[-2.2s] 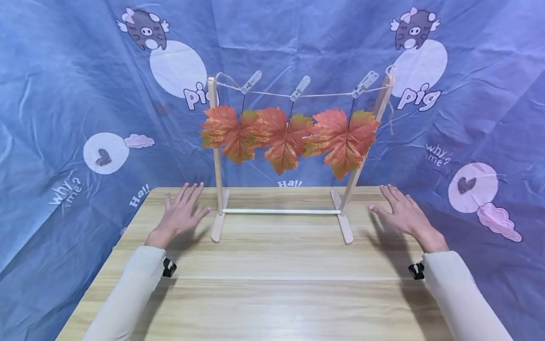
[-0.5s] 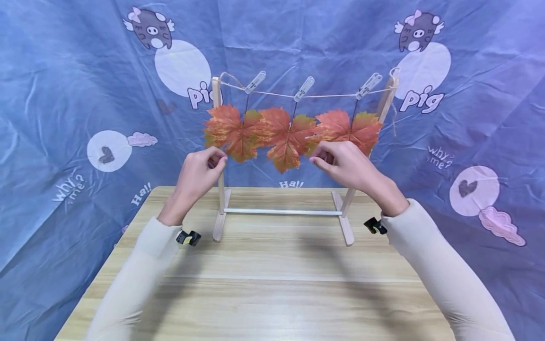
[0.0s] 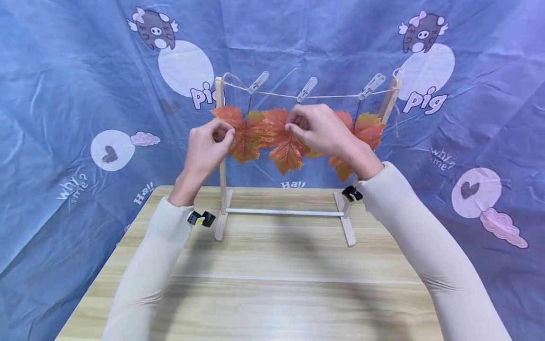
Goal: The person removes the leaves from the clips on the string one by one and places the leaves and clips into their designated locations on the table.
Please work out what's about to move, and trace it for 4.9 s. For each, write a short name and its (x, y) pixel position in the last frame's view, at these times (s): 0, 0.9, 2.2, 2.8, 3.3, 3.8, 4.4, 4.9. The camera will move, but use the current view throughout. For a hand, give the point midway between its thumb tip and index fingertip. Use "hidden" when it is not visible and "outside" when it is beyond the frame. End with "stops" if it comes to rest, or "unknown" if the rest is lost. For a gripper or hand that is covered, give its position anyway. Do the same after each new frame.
orange maple leaf: (244, 134) (244, 134) (251, 137) (249, 139) (239, 144) (240, 163) (246, 179) (254, 192)
pale plastic clothespin: (259, 81) (259, 81) (257, 84) (268, 67) (285, 71) (301, 94) (326, 118) (341, 138)
left hand: (236, 129) (252, 96) (256, 95) (251, 94) (241, 97) (237, 115) (238, 133) (242, 150)
right hand: (292, 127) (269, 65) (265, 71) (275, 56) (290, 62) (306, 88) (336, 115) (352, 137)

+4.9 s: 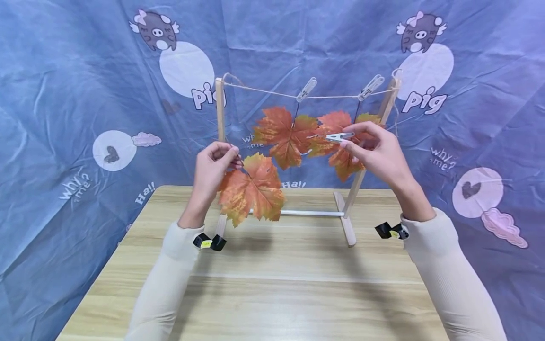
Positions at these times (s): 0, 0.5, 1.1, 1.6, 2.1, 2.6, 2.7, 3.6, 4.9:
orange maple leaf: (251, 189) (256, 197) (259, 206) (265, 220) (271, 231) (275, 238) (275, 240) stops
pale plastic clothespin: (339, 137) (357, 153) (369, 169) (374, 181) (378, 190) (375, 200) (373, 202) (367, 212) (367, 216)
left hand: (241, 149) (238, 161) (239, 177) (244, 192) (249, 207) (253, 218) (254, 220) (256, 230) (254, 230)
right hand: (349, 136) (368, 154) (379, 171) (383, 183) (387, 193) (384, 202) (382, 204) (376, 213) (380, 215)

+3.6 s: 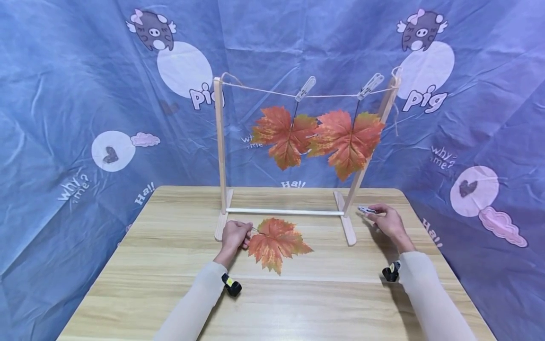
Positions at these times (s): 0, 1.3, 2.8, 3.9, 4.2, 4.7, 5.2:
left hand: (256, 230) (254, 230) (266, 198) (280, 152) (287, 140) (293, 122) (297, 105)
right hand: (376, 212) (380, 213) (369, 181) (337, 142) (328, 128) (322, 107) (319, 81)

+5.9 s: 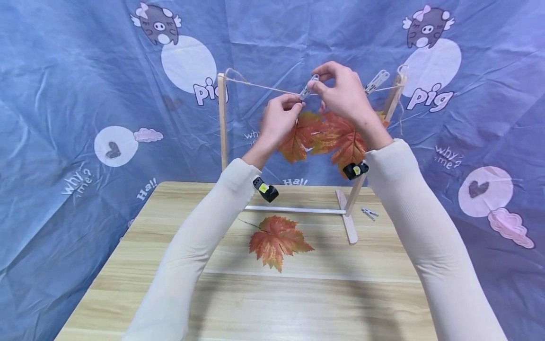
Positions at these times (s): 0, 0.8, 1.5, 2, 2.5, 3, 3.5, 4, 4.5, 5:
orange maple leaf: (298, 136) (295, 137) (296, 139) (291, 141) (285, 144) (281, 151) (275, 158) (274, 163) (274, 168) (271, 176)
pale plastic clothespin: (309, 87) (308, 87) (314, 78) (317, 71) (322, 76) (327, 87) (331, 102) (338, 114) (345, 124) (348, 134)
left hand: (309, 99) (309, 100) (307, 98) (300, 98) (292, 102) (286, 110) (279, 118) (274, 125) (271, 133) (265, 142)
right hand: (315, 74) (315, 76) (324, 66) (326, 62) (332, 67) (337, 80) (342, 97) (349, 109) (356, 120) (360, 132)

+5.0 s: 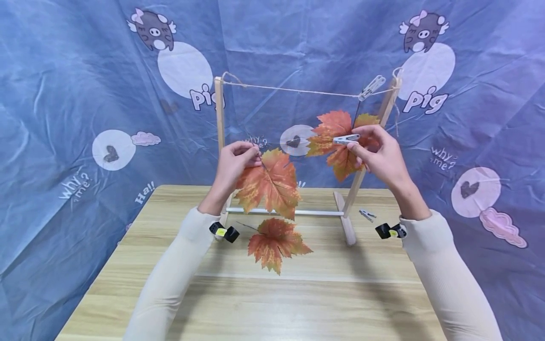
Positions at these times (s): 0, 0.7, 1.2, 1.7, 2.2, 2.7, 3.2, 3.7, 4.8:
orange maple leaf: (270, 184) (270, 196) (266, 209) (265, 218) (265, 228) (264, 233) (266, 239) (268, 242) (272, 247)
pale plastic clothespin: (346, 139) (351, 155) (357, 165) (364, 175) (367, 187) (370, 196) (371, 204) (365, 214) (359, 228)
left hand: (263, 148) (262, 163) (257, 177) (257, 187) (254, 197) (251, 204) (252, 212) (254, 220) (256, 228)
right hand: (357, 137) (362, 154) (368, 163) (375, 176) (377, 189) (379, 198) (381, 206) (375, 217) (368, 231)

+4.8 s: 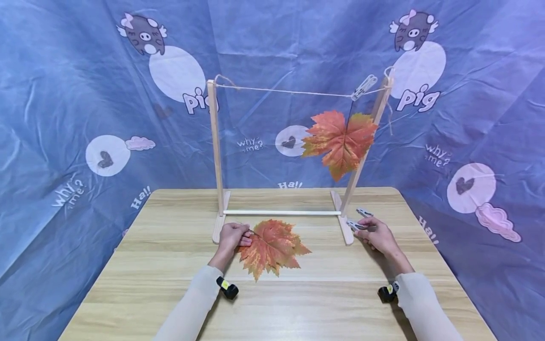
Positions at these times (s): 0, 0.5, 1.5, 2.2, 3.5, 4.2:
left hand: (253, 230) (253, 231) (250, 225) (252, 206) (288, 161) (323, 133)
right hand: (365, 230) (368, 227) (372, 217) (374, 191) (366, 140) (372, 105)

